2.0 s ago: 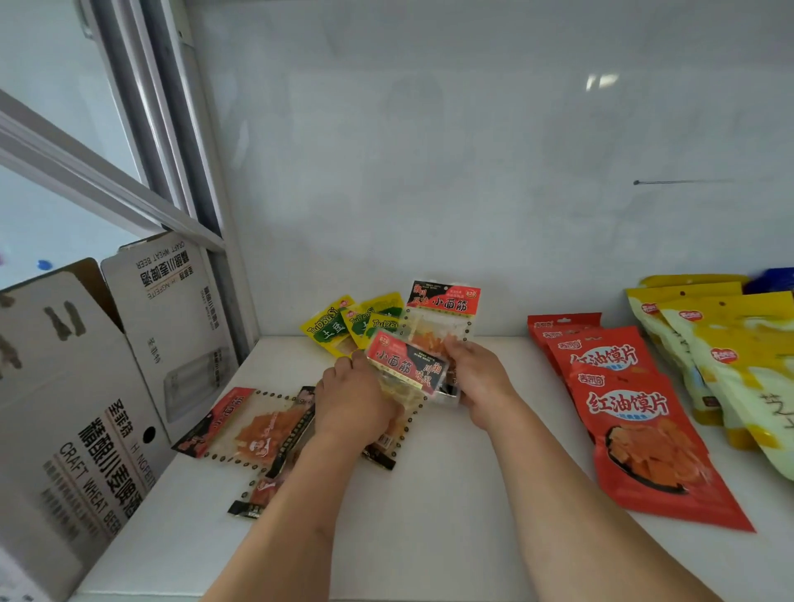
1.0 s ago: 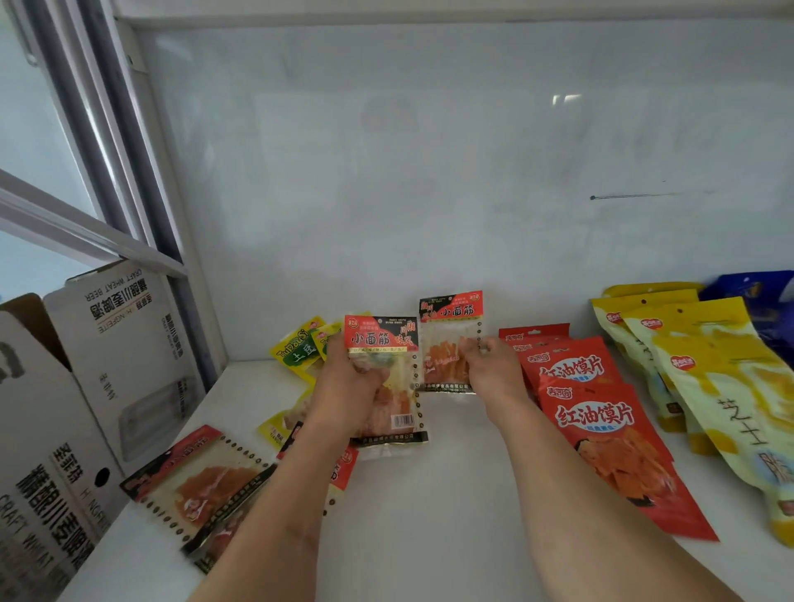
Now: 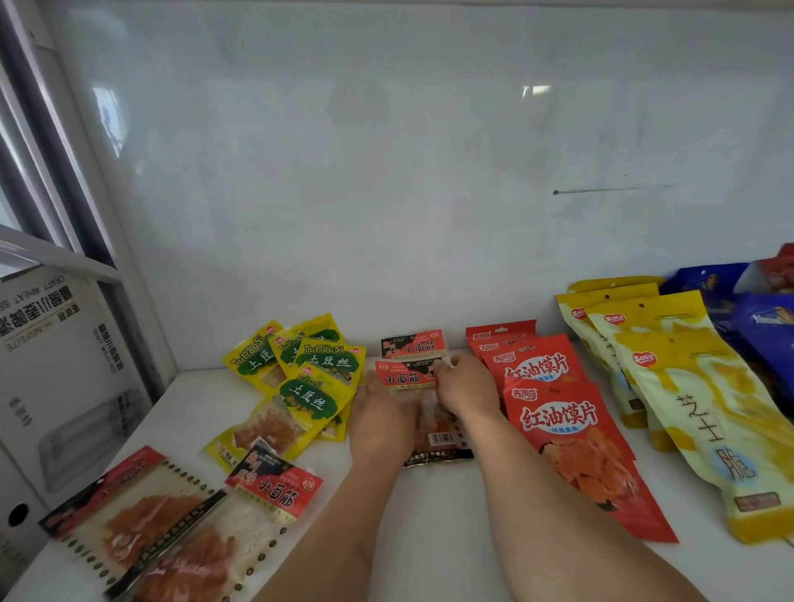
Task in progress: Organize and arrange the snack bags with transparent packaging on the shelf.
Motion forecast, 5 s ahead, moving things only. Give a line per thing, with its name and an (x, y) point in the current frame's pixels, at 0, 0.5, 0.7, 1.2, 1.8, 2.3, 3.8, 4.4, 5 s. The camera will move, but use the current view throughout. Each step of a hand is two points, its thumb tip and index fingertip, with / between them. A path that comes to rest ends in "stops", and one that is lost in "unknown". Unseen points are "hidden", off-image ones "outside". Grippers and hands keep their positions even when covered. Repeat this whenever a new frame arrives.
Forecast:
transparent snack bag with red top: (422, 411) (423, 412) (408, 413) (399, 404) stops
transparent snack bag with red top: (221, 536) (221, 536) (221, 536) (221, 536) (207, 564) (230, 571) (411, 486) (438, 415) (414, 411)
transparent snack bag with red top: (134, 515) (134, 515) (134, 515) (134, 515) (123, 550) (140, 586) (265, 593) (422, 540) (447, 500)
left hand: (413, 402)/(382, 378) (408, 396)/(386, 388) (384, 391)/(369, 379) (171, 460)/(123, 456) (169, 535)/(82, 517) outside/(190, 508) (278, 559)/(247, 497) (415, 528)/(388, 465) (457, 509)/(398, 456)
right hand: (440, 358)/(440, 373) (437, 366)/(442, 369) (422, 366)/(429, 359) (304, 436)/(339, 422) (248, 502)/(335, 475) (279, 485)/(279, 466) (425, 445)/(426, 449) (454, 427)/(456, 416) (452, 426)/(457, 413)

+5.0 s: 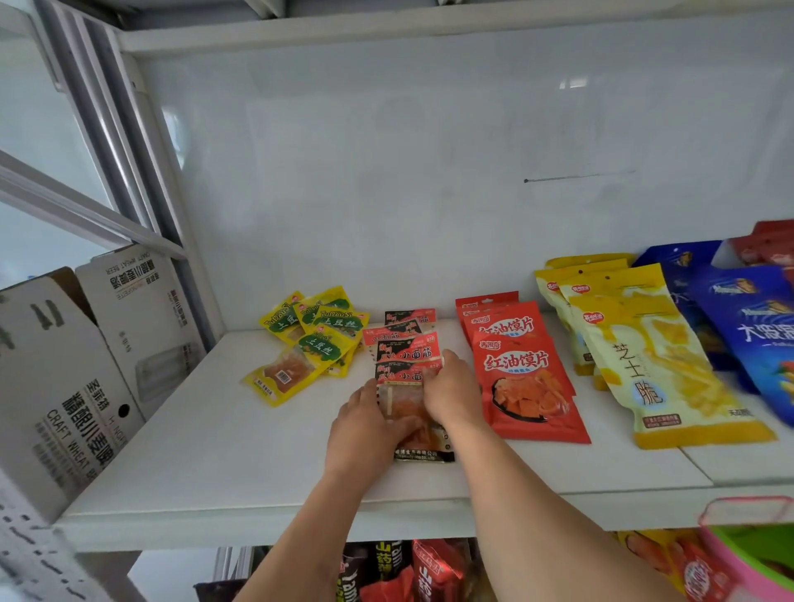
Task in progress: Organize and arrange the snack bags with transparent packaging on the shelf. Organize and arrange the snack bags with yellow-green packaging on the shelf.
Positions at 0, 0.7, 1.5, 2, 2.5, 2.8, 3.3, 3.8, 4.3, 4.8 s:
yellow-green snack bag: (298, 365) (298, 365) (309, 375) (286, 389) (281, 387) (256, 391) (247, 392) (249, 398) (222, 416) (210, 397)
yellow-green snack bag: (323, 304) (323, 304) (323, 304) (323, 304) (291, 313) (263, 325) (274, 330) (268, 335) (279, 337) (260, 334)
yellow-green snack bag: (340, 324) (340, 324) (340, 324) (311, 330) (307, 344) (286, 367) (267, 378) (262, 387) (247, 393) (247, 393)
left hand: (419, 416)/(381, 383) (357, 381)/(331, 364) (288, 337)/(272, 330) (287, 340)/(279, 340) (283, 347)/(263, 345) (255, 350)/(243, 359) (237, 355)/(229, 362) (251, 354)/(237, 362) (225, 374)/(213, 362) (201, 353)/(201, 357)
right hand: (426, 365)/(433, 359) (385, 339)/(395, 324) (310, 322)/(342, 306) (297, 318)/(335, 310) (304, 315)/(336, 313) (291, 321)/(307, 320) (286, 337)/(294, 349) (288, 331)/(283, 354) (278, 333)/(271, 350) (264, 337)/(257, 348)

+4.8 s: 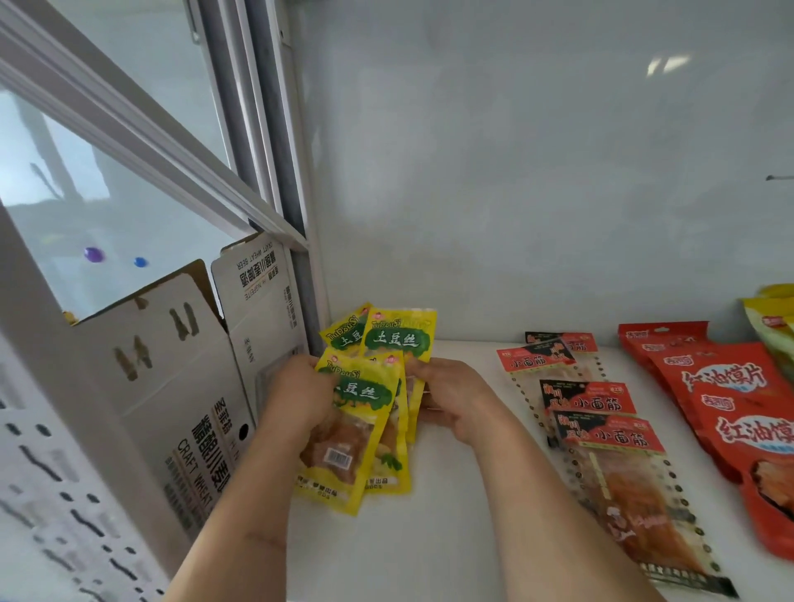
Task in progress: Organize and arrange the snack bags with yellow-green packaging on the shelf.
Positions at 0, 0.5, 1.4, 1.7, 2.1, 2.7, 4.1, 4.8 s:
yellow-green snack bag: (346, 429) (370, 392) (435, 376) (457, 389) (443, 399) (433, 405) stops
yellow-green snack bag: (399, 354) (434, 346) (471, 332) (422, 355) stops
yellow-green snack bag: (392, 441) (392, 441) (392, 441) (392, 441) (392, 441) (360, 435) (318, 441) (344, 456)
yellow-green snack bag: (347, 333) (347, 333) (347, 333) (347, 333) (347, 333) (348, 346) (328, 335) (387, 329)
left hand: (332, 371)/(337, 379) (364, 349)/(368, 348) (407, 340)/(415, 348) (428, 347)/(423, 358) (400, 354)/(398, 345) (368, 404)/(353, 390) (322, 414)/(296, 388) (340, 419)/(311, 381)
right hand: (406, 359)/(396, 371) (449, 342)/(449, 346) (477, 332)/(476, 351) (455, 355)/(474, 353) (453, 364)/(471, 357) (381, 345)/(391, 330) (334, 340)/(362, 314) (391, 328)/(407, 330)

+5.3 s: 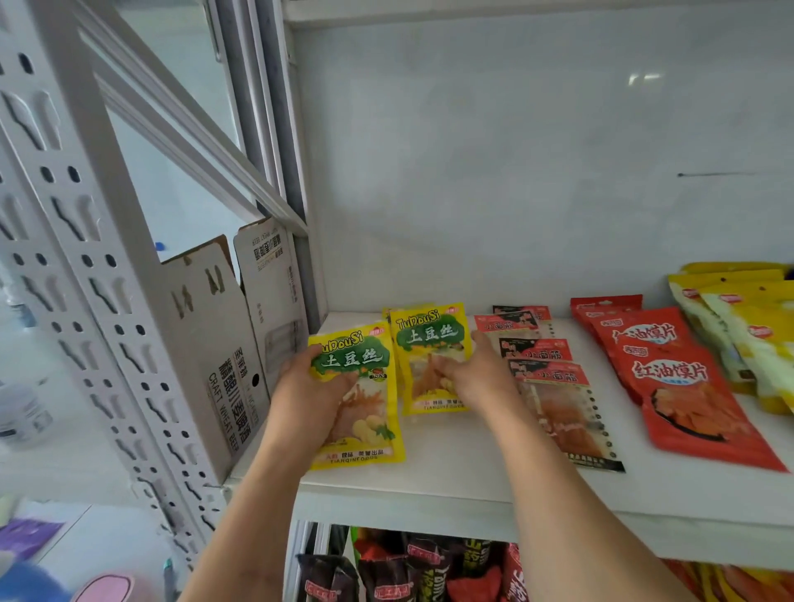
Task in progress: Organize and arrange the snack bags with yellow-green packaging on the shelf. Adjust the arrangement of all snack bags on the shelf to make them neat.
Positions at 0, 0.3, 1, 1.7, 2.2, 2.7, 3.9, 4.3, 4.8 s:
yellow-green snack bag: (407, 340) (407, 340) (407, 340) (407, 340) (403, 330) (401, 322) (394, 333) (407, 326) (407, 326)
yellow-green snack bag: (356, 396) (380, 406) (425, 406) (420, 403) (416, 428) (416, 428) (416, 410) (411, 406) (402, 404)
yellow-green snack bag: (433, 357) (434, 376) (449, 355) (449, 355) (422, 357) (412, 351) stops
left hand: (351, 368)/(321, 338) (376, 379)/(352, 353) (417, 384)/(398, 350) (415, 378)/(398, 352) (406, 330)/(380, 338) (403, 316)/(385, 335) (429, 395)/(413, 365) (445, 377)/(410, 341) (527, 338)/(500, 343)
right hand: (433, 355)/(462, 335) (438, 368)/(454, 368) (444, 372)/(470, 368) (434, 372)/(450, 366) (415, 344)/(453, 332) (402, 339)/(430, 332) (397, 315)/(411, 323) (446, 308)/(461, 301) (558, 374)/(566, 355)

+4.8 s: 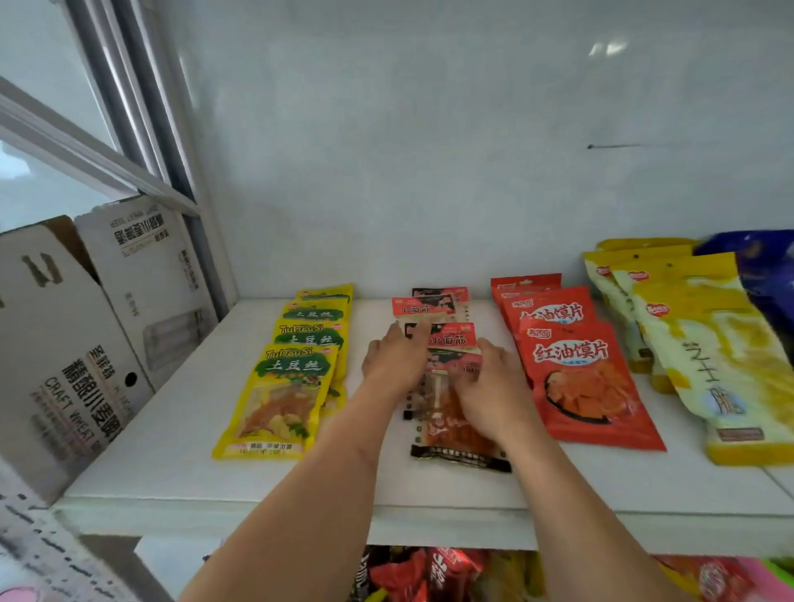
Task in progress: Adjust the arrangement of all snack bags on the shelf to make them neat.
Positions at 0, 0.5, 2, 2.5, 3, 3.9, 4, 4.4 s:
transparent snack bag with red top: (423, 313) (441, 312) (422, 316) stops
transparent snack bag with red top: (445, 338) (441, 336) (429, 336) stops
transparent snack bag with red top: (457, 410) (448, 409) (445, 400) (433, 396) stops
stack of red snack bags: (576, 365) (576, 365) (576, 365) (563, 366) (558, 368) (564, 368) (563, 369) (555, 375)
left hand: (423, 323)/(405, 328) (420, 308)/(414, 319) (466, 397)/(450, 367) (551, 340)/(498, 311) (542, 305)/(521, 310) (619, 383)/(574, 345) (617, 387)/(571, 348) (604, 394)/(561, 355)
right hand: (453, 361)/(468, 340) (451, 312)/(469, 310) (428, 304)/(440, 293) (563, 337)/(593, 308) (569, 313)/(601, 306) (526, 277)/(530, 279) (526, 281)/(527, 287) (525, 283)/(521, 312)

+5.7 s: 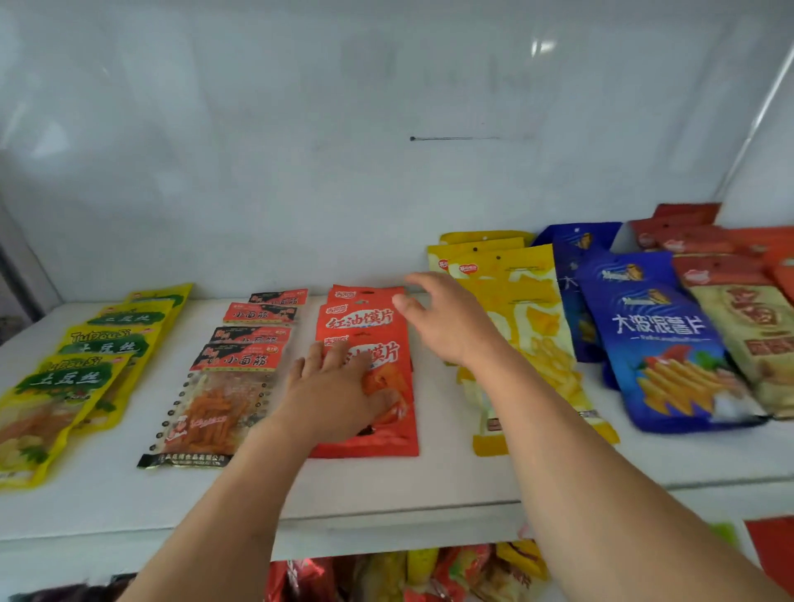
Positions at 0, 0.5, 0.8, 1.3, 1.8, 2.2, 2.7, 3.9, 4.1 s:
large yellow cheese crisp bag: (533, 362) (513, 362) (511, 364) (511, 375) (516, 384) (520, 380) (517, 386) (510, 376) (507, 375)
large yellow cheese crisp bag: (500, 264) (501, 263) (498, 265) (488, 270) (479, 275) (471, 275) (475, 273) (460, 282) (460, 279)
left hand: (396, 383)/(370, 342) (510, 338)/(470, 339) (510, 323)/(472, 326) (498, 313)/(474, 318) (499, 316)/(467, 315) (501, 314)/(465, 312) (497, 321)/(476, 302) (544, 362)/(506, 323) (545, 362)/(506, 322)
right hand: (396, 293)/(409, 273) (534, 315)/(560, 303) (532, 318)/(570, 307) (522, 317)/(535, 313) (525, 272)/(561, 265) (516, 268)/(536, 287) (512, 279)/(510, 295) (453, 269)/(458, 276) (467, 259)/(472, 258)

